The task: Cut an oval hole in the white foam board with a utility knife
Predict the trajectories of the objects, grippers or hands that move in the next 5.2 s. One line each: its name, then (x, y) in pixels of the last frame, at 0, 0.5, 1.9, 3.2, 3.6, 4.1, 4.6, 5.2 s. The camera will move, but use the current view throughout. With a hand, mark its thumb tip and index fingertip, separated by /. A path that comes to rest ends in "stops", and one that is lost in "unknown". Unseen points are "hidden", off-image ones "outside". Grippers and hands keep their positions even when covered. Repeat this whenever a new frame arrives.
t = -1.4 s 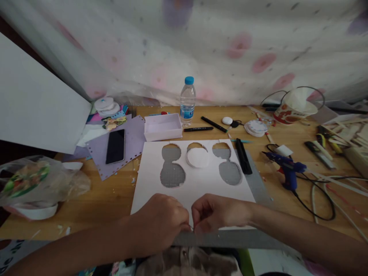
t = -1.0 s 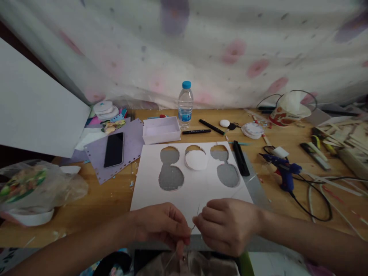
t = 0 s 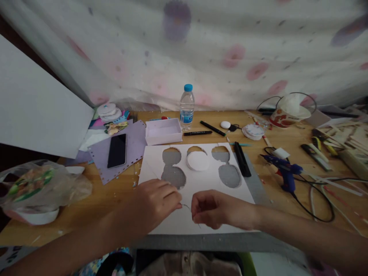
thin metal wire: (187, 207) (192, 217) (185, 192) (186, 202) (189, 206) (184, 196) (185, 206) (183, 194)
left hand: (181, 203)/(178, 205) (190, 222)/(182, 227) (163, 197)/(172, 195) (172, 209)/(180, 199) (180, 207)/(177, 215) (164, 197)/(173, 192) (170, 205)/(176, 199) (167, 196)/(166, 205)
right hand: (192, 223)/(196, 218) (203, 217)/(203, 217) (210, 201)/(200, 191) (199, 206)/(199, 209) (205, 204)/(208, 212) (201, 189)/(198, 196) (196, 221)/(203, 220) (201, 189)/(201, 189)

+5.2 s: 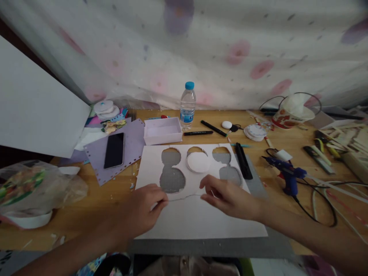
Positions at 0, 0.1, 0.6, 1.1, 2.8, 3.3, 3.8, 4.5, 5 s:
clear water bottle with blue cap: (188, 107) (188, 107) (188, 107) (188, 107) hidden (151, 80) (172, 217) (167, 237) (168, 237)
thin metal wire: (183, 198) (182, 199) (183, 205) (186, 221) hidden hidden (228, 208) (216, 221) (213, 238)
left hand: (166, 201)/(165, 209) (159, 197)/(166, 203) (163, 205)/(171, 203) (176, 233)/(171, 239) unknown
right hand: (201, 193)/(202, 193) (201, 186)/(202, 202) (196, 218)/(207, 213) (208, 218)/(216, 221) unknown

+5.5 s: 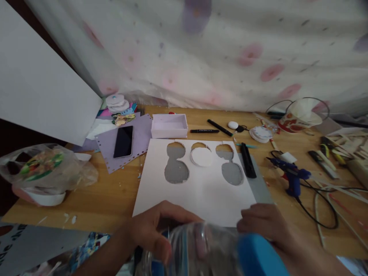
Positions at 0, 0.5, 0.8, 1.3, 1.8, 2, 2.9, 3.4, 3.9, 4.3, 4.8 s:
clear water bottle with blue cap: (198, 253) (193, 194) (189, 184) (187, 179) (187, 182) (185, 193) (187, 225) (185, 227) (184, 228) (182, 229) (181, 222)
thin metal wire: (207, 199) (199, 180) (197, 177) (194, 182) (197, 182) (196, 189) (200, 211) (199, 221) (194, 219) (196, 214) (200, 211)
left hand: (169, 255)/(208, 235) (199, 211)/(196, 180) (195, 189)/(189, 173) (195, 187)/(189, 173) (198, 185)/(189, 173) (199, 191)/(188, 179) (185, 203)/(195, 196) unknown

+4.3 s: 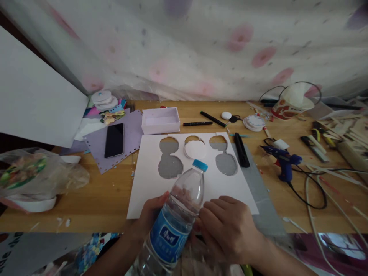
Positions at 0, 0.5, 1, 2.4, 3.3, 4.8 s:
clear water bottle with blue cap: (173, 225) (173, 217) (172, 217) (186, 204) (185, 180) (178, 170)
thin metal wire: (187, 209) (190, 206) (187, 201) (188, 200) (191, 175) (191, 170)
left hand: (169, 192)/(194, 205) (167, 185)/(190, 216) (168, 184)/(190, 218) (195, 215)/(186, 198) (188, 188)/(187, 171) (186, 176)/(182, 165)
right hand: (200, 217)/(206, 232) (199, 203)/(204, 213) (201, 206)/(200, 225) (191, 184)/(199, 183) (195, 176)/(204, 192) (194, 172)/(197, 186)

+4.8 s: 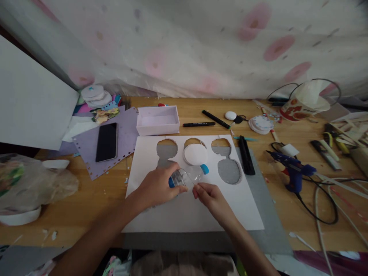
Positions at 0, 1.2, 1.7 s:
left hand: (185, 187)/(181, 173) (185, 181)/(179, 174) (183, 176)/(179, 172)
right hand: (193, 184)/(197, 199) (191, 180)/(192, 195) (190, 178)/(191, 192)

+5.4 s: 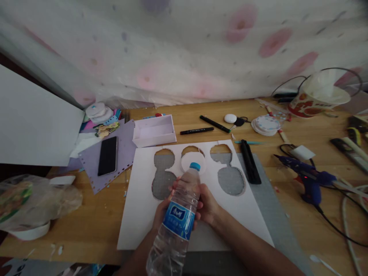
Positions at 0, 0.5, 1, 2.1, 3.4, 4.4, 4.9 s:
clear water bottle with blue cap: hidden (176, 228) (174, 237) outside (181, 99) (174, 104) (174, 104)
thin metal wire: (187, 195) (186, 200) (185, 206) (184, 236) (187, 216) (185, 216) (200, 219)
white foam oval piece: (193, 159) (193, 159) (193, 159) (193, 159) (193, 159) (177, 164) (168, 153)
right hand: (190, 188)/(180, 187) (190, 195)/(177, 187) (192, 205)/(173, 190) (200, 193)/(185, 180) (188, 181)/(179, 192) (213, 195)/(205, 204) (216, 194)/(215, 207)

